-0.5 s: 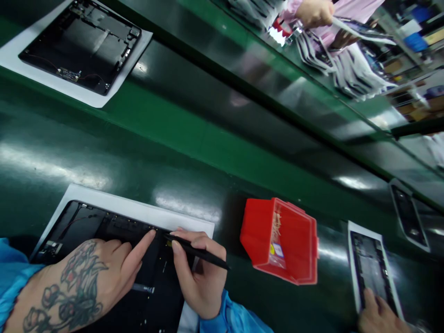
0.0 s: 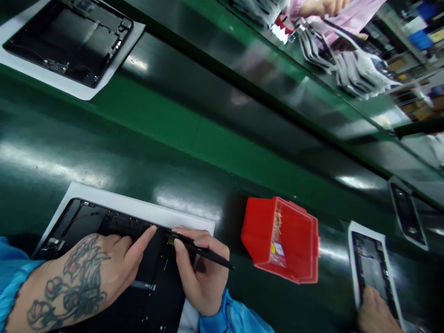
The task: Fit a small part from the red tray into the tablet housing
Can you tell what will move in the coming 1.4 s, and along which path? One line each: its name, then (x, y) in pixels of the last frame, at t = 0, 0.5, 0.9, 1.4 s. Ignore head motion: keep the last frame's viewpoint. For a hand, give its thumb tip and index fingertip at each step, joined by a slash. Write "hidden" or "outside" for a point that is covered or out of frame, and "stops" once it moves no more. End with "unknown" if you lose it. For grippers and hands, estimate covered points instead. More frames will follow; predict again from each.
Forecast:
black tweezers: (201, 251) (185, 243) (182, 241) (185, 242)
right hand: (179, 243)/(194, 242) (168, 238)/(176, 234) (165, 237)/(171, 233) (167, 237)/(177, 231)

